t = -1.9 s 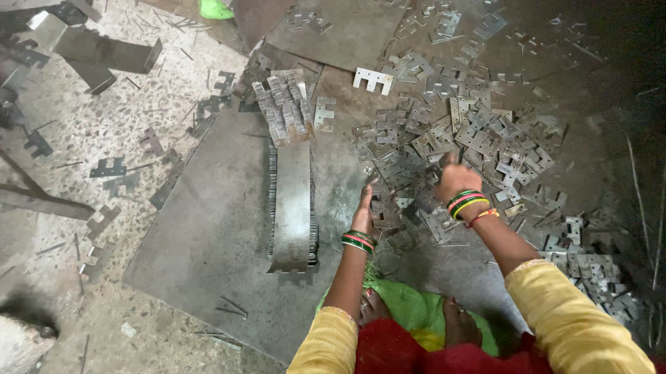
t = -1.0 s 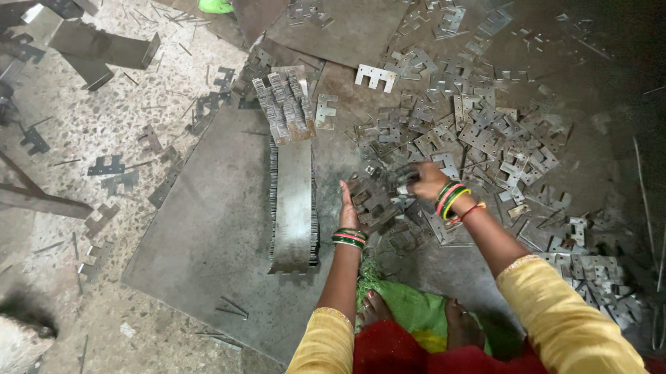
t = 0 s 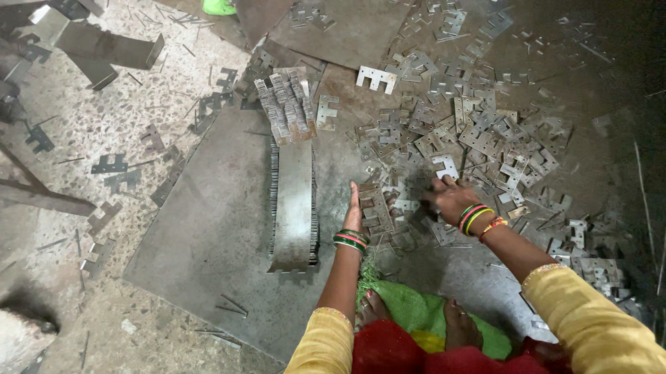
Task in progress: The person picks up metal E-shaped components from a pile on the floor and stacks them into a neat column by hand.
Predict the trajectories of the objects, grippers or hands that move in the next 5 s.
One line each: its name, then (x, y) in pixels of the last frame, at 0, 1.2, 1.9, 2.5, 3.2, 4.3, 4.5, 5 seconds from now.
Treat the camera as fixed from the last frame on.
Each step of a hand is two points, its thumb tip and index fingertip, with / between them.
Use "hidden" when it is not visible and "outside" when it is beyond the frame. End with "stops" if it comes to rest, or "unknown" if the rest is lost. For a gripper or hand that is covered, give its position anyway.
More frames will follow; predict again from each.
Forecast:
left hand: (350, 185)/(373, 186) (354, 185)/(358, 185) (337, 184)/(354, 187) (325, 187)/(342, 192) (342, 184)/(353, 188) (344, 187)/(355, 188) (344, 186)/(356, 188) (335, 187)/(362, 189)
right hand: (439, 205)/(424, 197) (426, 184)/(428, 168) (405, 189)/(409, 179) (400, 210)/(410, 204) (400, 195)/(387, 183) (412, 215)/(409, 207) (410, 212)/(401, 197) (408, 206)/(406, 187)

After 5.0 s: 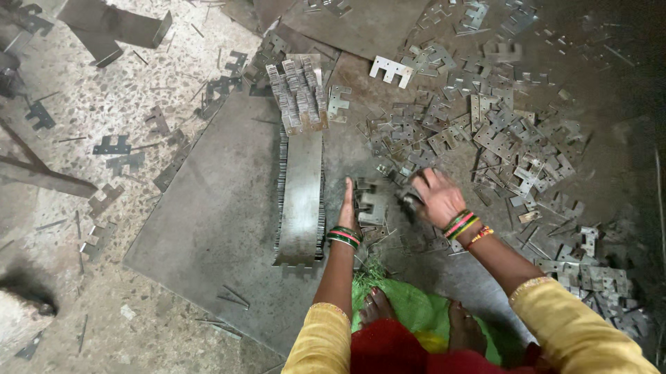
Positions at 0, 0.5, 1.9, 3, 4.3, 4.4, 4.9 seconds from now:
small bunch of E-shaped metal plates: (371, 206) (371, 208) (382, 215) (379, 220) (378, 214) (378, 214) (385, 210)
left hand: (345, 180)/(370, 184) (349, 182)/(368, 187) (371, 190)/(383, 194) (356, 189)/(378, 192) (355, 188)/(377, 192) (357, 189)/(374, 193) (372, 196)/(377, 193)
right hand: (418, 204)/(417, 185) (414, 190)/(411, 170) (440, 211)/(448, 197) (416, 211)/(408, 179) (432, 206)/(441, 183) (440, 207)/(451, 187) (414, 198)/(407, 183)

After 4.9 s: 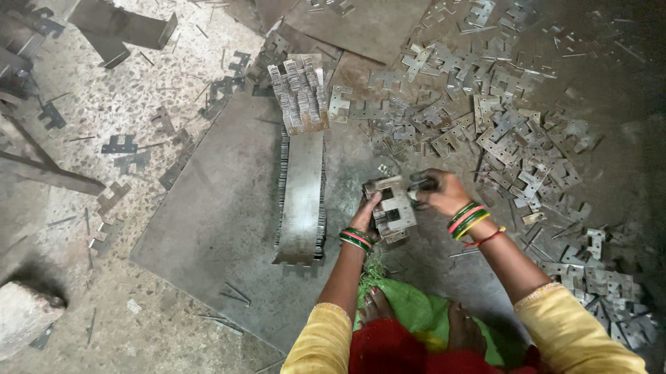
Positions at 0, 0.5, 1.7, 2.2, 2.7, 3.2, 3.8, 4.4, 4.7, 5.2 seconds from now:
small bunch of E-shaped metal plates: (390, 209) (418, 218) (384, 181) hidden hidden hidden hidden hidden hidden hidden
column of stacked E-shaped plates: (300, 95) (300, 95) (300, 95) (300, 95) (300, 95) (300, 95) (300, 95) (300, 95) (314, 133) (321, 131)
left hand: (377, 194)/(383, 191) (410, 216)/(411, 206) (334, 271)/(315, 246) (317, 255)/(310, 250) (323, 262)/(312, 249) (319, 268)/(296, 241) (265, 154)/(235, 135) (232, 122)/(256, 112) (241, 94)/(278, 84) (263, 76)/(291, 75)
right hand: (420, 197)/(413, 181) (412, 229)/(418, 194) (380, 178)/(385, 174) (302, 161)/(293, 121) (367, 189)/(361, 147) (430, 213)/(430, 183) (427, 227)/(429, 191) (321, 171)/(355, 132) (315, 143)/(344, 120) (318, 111)/(349, 92)

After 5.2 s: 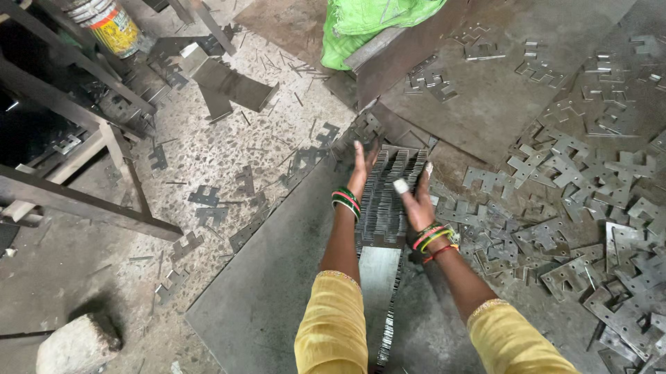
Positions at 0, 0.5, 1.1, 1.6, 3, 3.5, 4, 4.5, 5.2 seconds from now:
column of stacked E-shaped plates: (389, 194) (396, 187) (383, 187) (388, 183) (388, 183) (371, 185) (363, 176) stops
left hand: (350, 141)/(376, 140) (357, 166)/(373, 158) outside/(376, 368) outside/(378, 351) (385, 247)/(345, 194) (377, 232)/(336, 182) (494, 308)/(509, 272) outside/(480, 354) outside/(492, 369)
right hand: (398, 184)/(434, 168) (388, 216)/(420, 192) (383, 239)/(383, 204) (398, 204)/(419, 163) (394, 222)/(434, 180) (466, 292)/(470, 254) outside outside outside

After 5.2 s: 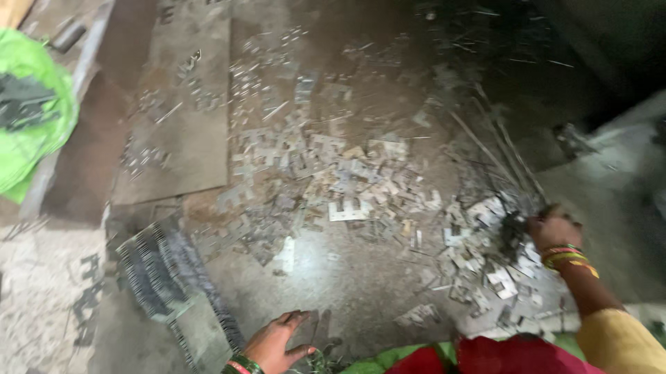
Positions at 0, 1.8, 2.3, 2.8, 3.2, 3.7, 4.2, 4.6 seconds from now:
long V-shaped metal rod: (502, 161) (350, 221) (245, 97) (304, 181) (334, 204) (288, 201) (268, 241) (337, 250)
pile of loose E-shaped plates: (338, 179) (338, 179) (338, 179) (321, 172) (334, 180) (327, 181) (326, 191) (336, 203)
left hand: (311, 349)/(308, 312) outside unknown
right hand: (532, 215)/(550, 217) (394, 268)/(393, 245) (255, 127)/(264, 114) (366, 230)/(354, 205) (398, 249)/(393, 225) (350, 238)/(342, 224) (342, 252)/(330, 236) (425, 262)/(410, 249)

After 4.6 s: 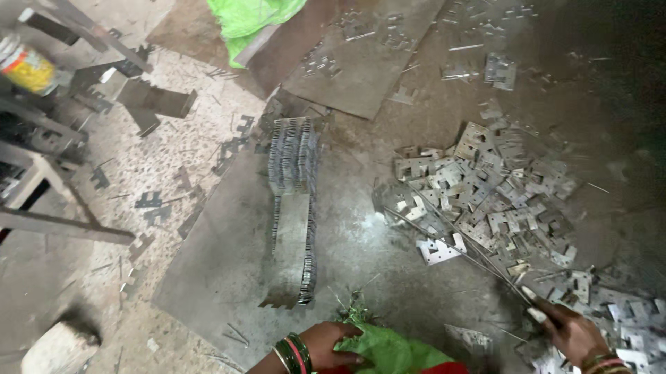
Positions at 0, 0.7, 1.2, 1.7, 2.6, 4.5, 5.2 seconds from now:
long V-shaped metal rod: (458, 241) (662, 116) (540, 225) outside outside (511, 129) (554, 230)
pile of loose E-shaped plates: (479, 203) (486, 214) (473, 211) (460, 213) (460, 213) (460, 213) (482, 221)
right hand: (538, 315)/(530, 293) (622, 156)/(627, 172) (531, 305)/(543, 282) outside outside (535, 192)/(537, 174) (564, 303)/(572, 284)

